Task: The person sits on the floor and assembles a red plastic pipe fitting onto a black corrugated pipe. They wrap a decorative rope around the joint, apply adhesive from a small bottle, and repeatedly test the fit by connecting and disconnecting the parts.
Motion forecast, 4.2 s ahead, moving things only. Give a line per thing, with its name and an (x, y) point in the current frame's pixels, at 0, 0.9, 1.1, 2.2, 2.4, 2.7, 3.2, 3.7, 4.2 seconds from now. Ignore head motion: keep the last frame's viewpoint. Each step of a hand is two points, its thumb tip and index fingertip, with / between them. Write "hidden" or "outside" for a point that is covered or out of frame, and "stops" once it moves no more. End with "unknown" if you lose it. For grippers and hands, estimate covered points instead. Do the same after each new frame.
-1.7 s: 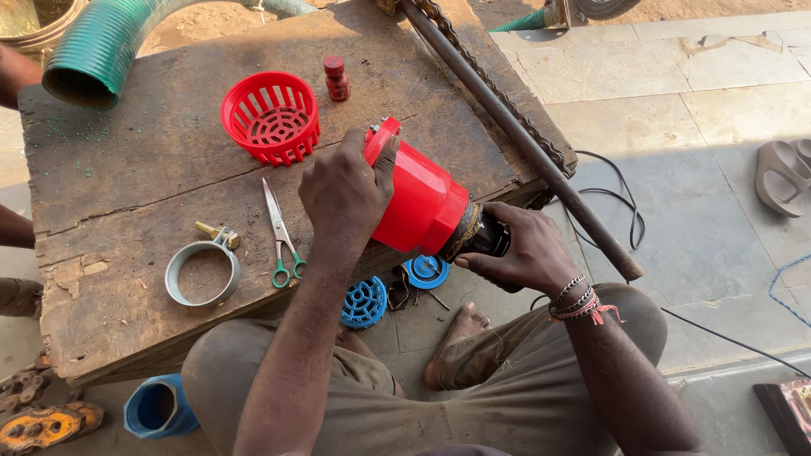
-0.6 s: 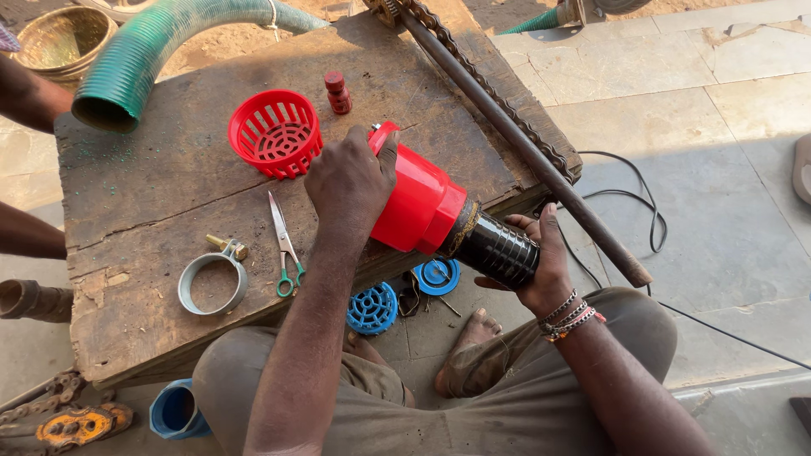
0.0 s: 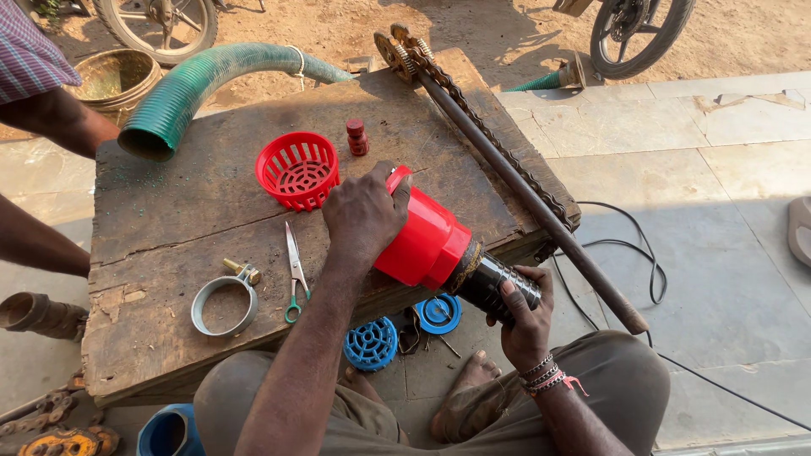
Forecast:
red plastic pipe fitting: (421, 238) (418, 227) (403, 229) (397, 236) (371, 243) (360, 227) (356, 227) (281, 217) (281, 217)
black ribbed pipe connector: (494, 286) (482, 276) (484, 276) (468, 184) (418, 170) (402, 147) (421, 141) (504, 141) (489, 181)
brown fibre rope: (468, 266) (462, 260) (461, 259) (421, 204) (383, 197) (366, 167) (377, 167) (428, 200) (432, 231)
left hand: (408, 184)/(386, 173) (414, 184)/(393, 156) (395, 174)/(378, 167) (362, 196)/(360, 191) (366, 186)/(370, 170) (381, 192)/(358, 160) (368, 170)/(365, 157) (339, 161)/(343, 164) (379, 196)/(382, 195)
right hand: (509, 284)/(518, 269) (509, 260)/(505, 256) (519, 264)/(509, 257) (481, 151)/(491, 138) (404, 131)/(443, 112) (382, 121)/(430, 93) (409, 145)/(452, 86) (544, 124)/(511, 89) (509, 164)/(489, 119)

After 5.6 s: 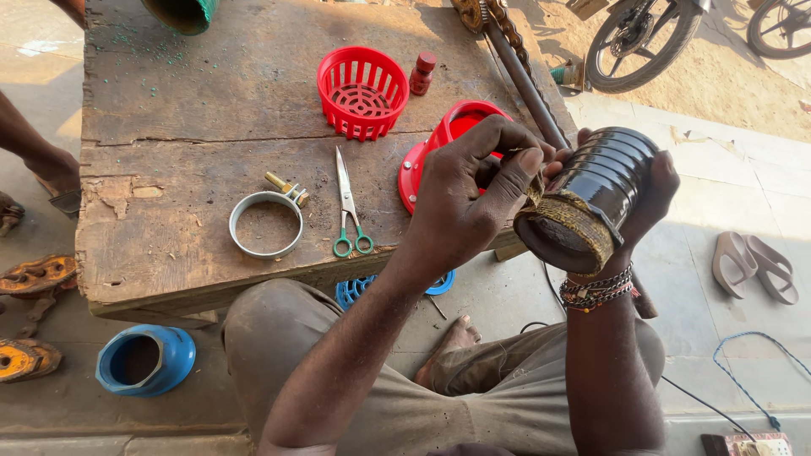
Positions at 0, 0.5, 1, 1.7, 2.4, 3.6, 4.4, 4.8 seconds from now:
red plastic pipe fitting: (446, 146) (446, 146) (446, 146) (446, 146) (446, 146) (480, 180) stops
black ribbed pipe connector: (593, 193) (586, 207) (654, 229) (667, 237) (647, 240) (601, 247) (631, 218) (600, 119)
brown fibre rope: (570, 215) (541, 236) (580, 262) (583, 243) (569, 247) (631, 214) (621, 223) (538, 156)
left hand: (532, 157)/(536, 158) (521, 162)/(516, 164) (584, 241)/(590, 219) (609, 405)/(664, 342) (575, 252)/(580, 207) (495, 222)/(434, 103) (495, 214)/(452, 117) (487, 224)/(454, 104)
right hand: (672, 159)/(586, 148) (659, 181)/(592, 158) (740, 245)/(718, 165) (758, 271)/(737, 195) (724, 278)/(733, 196) (662, 244)/(594, 205) (736, 215)/(628, 171) (678, 105)/(646, 54)

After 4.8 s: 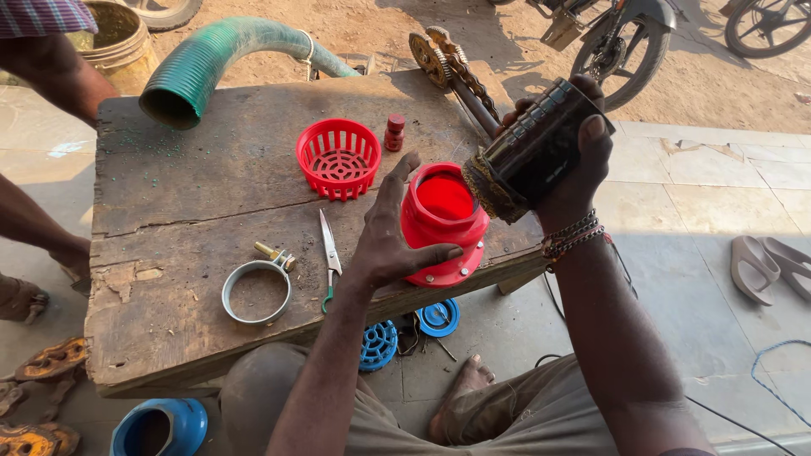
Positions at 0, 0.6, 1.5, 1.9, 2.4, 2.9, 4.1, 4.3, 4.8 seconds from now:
red plastic pipe fitting: (445, 223) (446, 235) (443, 237) (437, 229) (437, 229) (440, 232) (442, 233) (437, 239) (446, 236)
black ribbed pipe connector: (539, 146) (470, 140) (462, 150) (453, 143) (449, 130) (448, 133) (453, 140) stops
brown fibre rope: (492, 187) hidden hidden hidden (408, 183) (409, 187) (422, 200) stops
left hand: (462, 256)/(412, 153) (431, 245)/(420, 172) (435, 250)/(410, 182) (450, 233)/(402, 179) (460, 217)/(412, 150) (461, 217)/(409, 152) (468, 223)/(423, 158) stops
right hand: (596, 125)/(570, 80) (459, 150)/(501, 56) (453, 159)/(472, 78) (447, 158)/(444, 97) (441, 148)/(445, 85) (425, 139)/(453, 87) (430, 160)/(456, 91) (431, 152)/(480, 101) (455, 171)/(431, 99)

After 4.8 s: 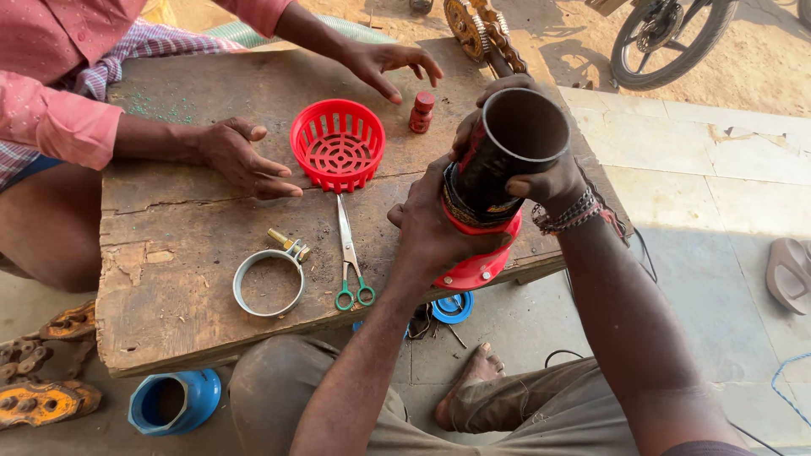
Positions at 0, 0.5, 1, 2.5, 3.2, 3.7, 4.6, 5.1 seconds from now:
red plastic pipe fitting: (479, 250) (476, 244) (479, 254) (499, 253) (498, 250) (494, 247) (503, 216) (500, 218)
black ribbed pipe connector: (507, 149) (514, 142) (511, 151) (504, 160) (538, 157) (547, 148) (585, 153) (566, 159)
brown fibre rope: (466, 213) (461, 207) (462, 214) (485, 220) (478, 212) (483, 199) (532, 190) (524, 184)
left hand: (507, 233)/(459, 151) (508, 230)/(452, 147) (497, 242)/(468, 151) (500, 248)/(492, 167) (531, 236)/(485, 161) (527, 237)/(469, 147) (554, 226)/(487, 160) (539, 220)/(495, 142)
right hand: (506, 186)/(483, 93) (475, 152)/(531, 97) (510, 191)/(492, 100) (502, 203)/(503, 107) (530, 187)/(512, 120) (523, 157)/(580, 97) (586, 162)/(582, 127) unknown

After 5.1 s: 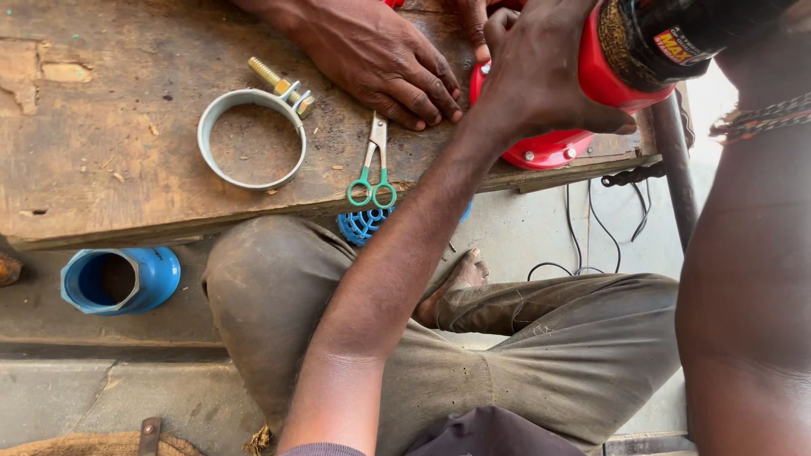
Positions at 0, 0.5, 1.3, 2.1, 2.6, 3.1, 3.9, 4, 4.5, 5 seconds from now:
red plastic pipe fitting: (577, 108) (569, 101) (574, 86) (576, 128) (584, 96) (561, 176) (563, 158) (532, 122) (513, 69) (519, 88)
black ribbed pipe connector: (711, 31) (678, 36) outside outside outside (736, 62) (786, 49) (806, 88) (607, 192) (580, 183)
brown fibre rope: (627, 62) (621, 50) (614, 44) (655, 72) (654, 112) (653, 149) (657, 114) (673, 107) (601, 142) (561, 162)
left hand: (628, 118)/outside (658, 89)/outside (640, 89)/outside (626, 115)/outside (652, 74)/outside (599, 172)/(609, 38) (631, 168)/outside (592, 177)/(674, 4) (537, 202)/(653, 108) (529, 140)/(589, 104)

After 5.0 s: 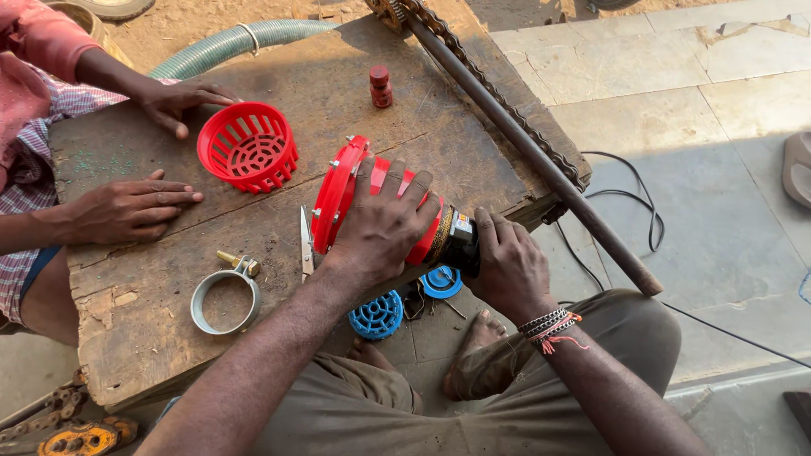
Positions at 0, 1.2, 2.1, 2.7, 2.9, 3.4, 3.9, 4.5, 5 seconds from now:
red plastic pipe fitting: (371, 208) (365, 207) (374, 212) (368, 214) (370, 218) (370, 225) (371, 260) (463, 302) (523, 431)
black ribbed pipe connector: (464, 244) (457, 251) (455, 264) (456, 267) (461, 270) (472, 276) (455, 310) (460, 292) (470, 292)
brown fibre rope: (441, 236) (437, 243) (436, 250) (436, 256) (435, 255) (433, 264) (429, 296) hidden hidden
left hand: (402, 234)/(426, 196) (409, 247)/(429, 218) (395, 257)/(434, 213) (395, 261)/(429, 219) (399, 263)/(434, 218) (403, 258)/(447, 227) (376, 346)/(356, 330) (494, 410)/(472, 391) outside
right hand: (460, 262)/(481, 209) (461, 277)/(471, 231) (459, 295)/(478, 238) (456, 296)/(474, 240) (455, 300)/(473, 241) (472, 307)/(476, 255) (446, 342)/(461, 286) (506, 293)/(458, 279) (527, 302)/(476, 281)

